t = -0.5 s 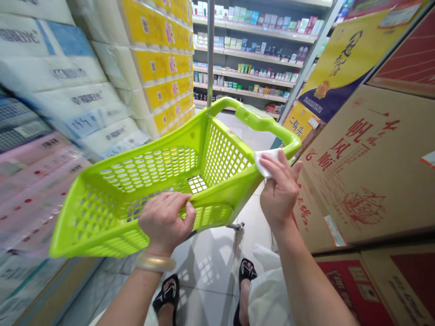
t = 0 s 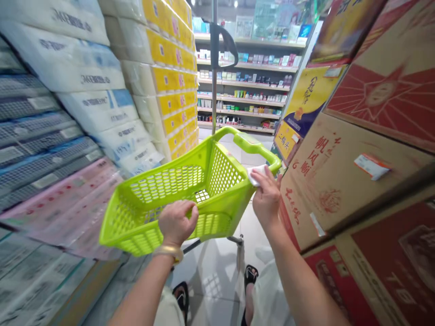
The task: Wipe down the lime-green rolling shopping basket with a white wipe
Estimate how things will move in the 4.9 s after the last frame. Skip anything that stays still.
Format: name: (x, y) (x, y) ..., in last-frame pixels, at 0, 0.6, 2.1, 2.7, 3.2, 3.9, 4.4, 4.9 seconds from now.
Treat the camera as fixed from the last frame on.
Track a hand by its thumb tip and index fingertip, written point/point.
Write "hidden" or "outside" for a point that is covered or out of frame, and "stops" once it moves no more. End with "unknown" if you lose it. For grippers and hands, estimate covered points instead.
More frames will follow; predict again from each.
lime-green rolling shopping basket: (187, 195) (168, 220) outside outside outside outside outside outside
white wipe: (257, 175) (250, 205) outside outside outside hidden hidden hidden
left hand: (195, 206)/(195, 210) (173, 228)/(175, 234) outside outside outside outside outside outside
right hand: (258, 188)/(243, 178) (262, 213)/(241, 209) outside unknown

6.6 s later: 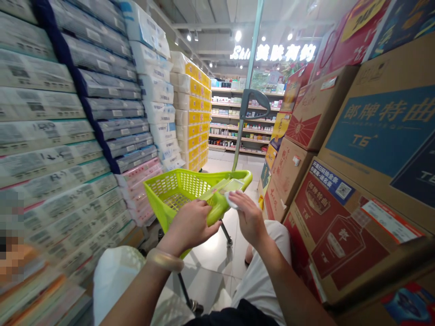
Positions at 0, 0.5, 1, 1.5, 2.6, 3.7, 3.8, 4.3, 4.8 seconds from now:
lime-green rolling shopping basket: (192, 197) (195, 196) (193, 201) (195, 206) (199, 206) stops
white wipe: (232, 199) (227, 195) (225, 192) (225, 199) (202, 197) (224, 210) (237, 202) (237, 200) (234, 197)
left hand: (220, 222)/(211, 221) (213, 214)/(199, 214) (206, 219)/(193, 219) (204, 228)/(191, 228) stops
right hand: (236, 205)/(226, 198) (233, 200)/(221, 197) (230, 199)/(217, 195) (228, 210)/(215, 200) (211, 198)/(201, 201) (232, 218)/(218, 211) (242, 211)/(229, 202) (242, 210)/(230, 201) (239, 206)/(225, 198)

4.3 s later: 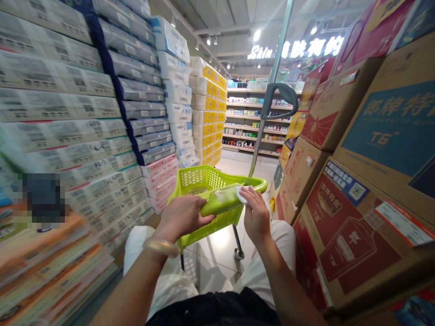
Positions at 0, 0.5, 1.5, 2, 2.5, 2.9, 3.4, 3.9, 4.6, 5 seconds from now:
lime-green rolling shopping basket: (209, 196) (209, 196) (210, 196) (212, 196) (215, 198) (219, 196) (227, 196) stops
white wipe: (242, 194) (240, 191) (242, 189) (246, 189) (247, 192) (248, 196) (236, 199) (238, 203) (254, 198) (258, 197)
left hand: (213, 216)/(201, 215) (213, 216)/(202, 214) (218, 216)/(206, 214) (218, 217)/(204, 216) (212, 213)/(199, 215) (204, 184)/(205, 181) (228, 189)/(228, 189) (224, 188)/(226, 188) stops
right hand: (247, 203)/(235, 194) (244, 199)/(231, 190) (244, 197)/(233, 190) (248, 195)/(238, 188) (251, 198)/(241, 190) (253, 202)/(242, 195) (245, 205)/(232, 199) (247, 210)/(235, 204) (256, 205)/(246, 198) (258, 204)/(249, 196)

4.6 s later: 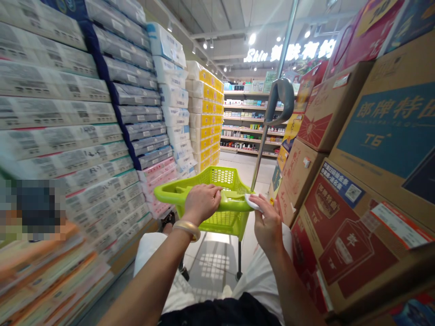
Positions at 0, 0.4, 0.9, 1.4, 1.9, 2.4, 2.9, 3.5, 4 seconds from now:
white wipe: (251, 201) (256, 200) (255, 200) (249, 203) (250, 201) (250, 203) (247, 214) (234, 227) (233, 219)
left hand: (220, 192)/(222, 191) (220, 192)/(222, 191) (221, 193)/(223, 191) (220, 193)/(222, 191) (220, 192)/(223, 191) (211, 190)/(216, 190) (202, 186)/(208, 189) (236, 203)/(234, 206) (228, 206)/(223, 212)
right hand: (254, 208)/(244, 202) (256, 207)/(247, 199) (257, 208)/(247, 201) (253, 210)/(242, 202) (254, 208)/(243, 201) (255, 209)/(245, 204) (251, 217)/(243, 213) (240, 227)/(228, 220) (240, 223)/(228, 217)

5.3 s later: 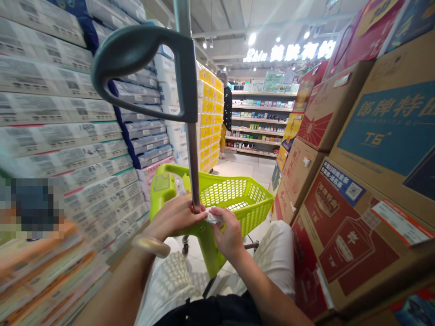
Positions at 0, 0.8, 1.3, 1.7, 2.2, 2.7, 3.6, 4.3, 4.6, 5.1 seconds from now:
white wipe: (213, 216) (213, 215) (222, 208) (221, 208) (221, 210) (221, 210) (225, 211) (208, 216) (225, 213) (225, 212)
left hand: (208, 212)/(206, 215) (205, 214)/(205, 214) (207, 208)/(202, 211) (204, 208)/(200, 210) (203, 209)/(199, 212) (201, 208)/(197, 212) (199, 208)/(194, 213) (197, 207)/(190, 215) (192, 206)/(185, 214) (178, 202)/(175, 181)
right hand: (213, 221)/(208, 211) (210, 226)/(206, 211) (228, 214)/(217, 205) (227, 214)/(216, 206) (227, 216)/(217, 208) (227, 217)/(216, 208) (230, 217)/(219, 209) (218, 223)/(205, 213) (231, 219)/(220, 210) (230, 219)/(220, 210)

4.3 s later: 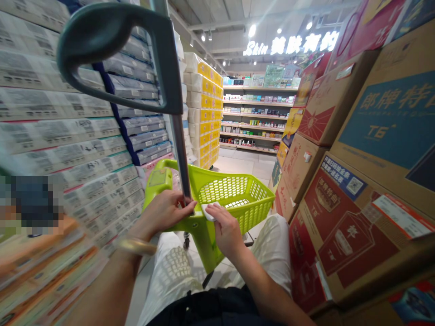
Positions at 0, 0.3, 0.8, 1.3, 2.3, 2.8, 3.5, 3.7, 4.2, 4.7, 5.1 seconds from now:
white wipe: (207, 212) (225, 209) (225, 208) (228, 205) (226, 209) (217, 214) (229, 212) (219, 216) (225, 213) (229, 213) (233, 211)
left hand: (197, 203)/(190, 211) (191, 202)/(184, 211) (176, 198)/(173, 177) (214, 210)/(214, 205) (208, 217)/(205, 220) (211, 221)/(209, 224) (215, 225)/(213, 227) (214, 227)/(213, 227) (214, 226)/(213, 228) (214, 226)/(212, 228) (210, 220)/(206, 226)
right hand: (217, 219)/(205, 209) (230, 215)/(220, 207) (230, 215)/(220, 206) (234, 214)/(224, 205) (232, 216)/(221, 208) (226, 220)/(215, 212) (234, 218)/(223, 210) (227, 222)/(216, 213) (232, 219)/(220, 211) (235, 218)/(223, 210) (239, 217)/(228, 209)

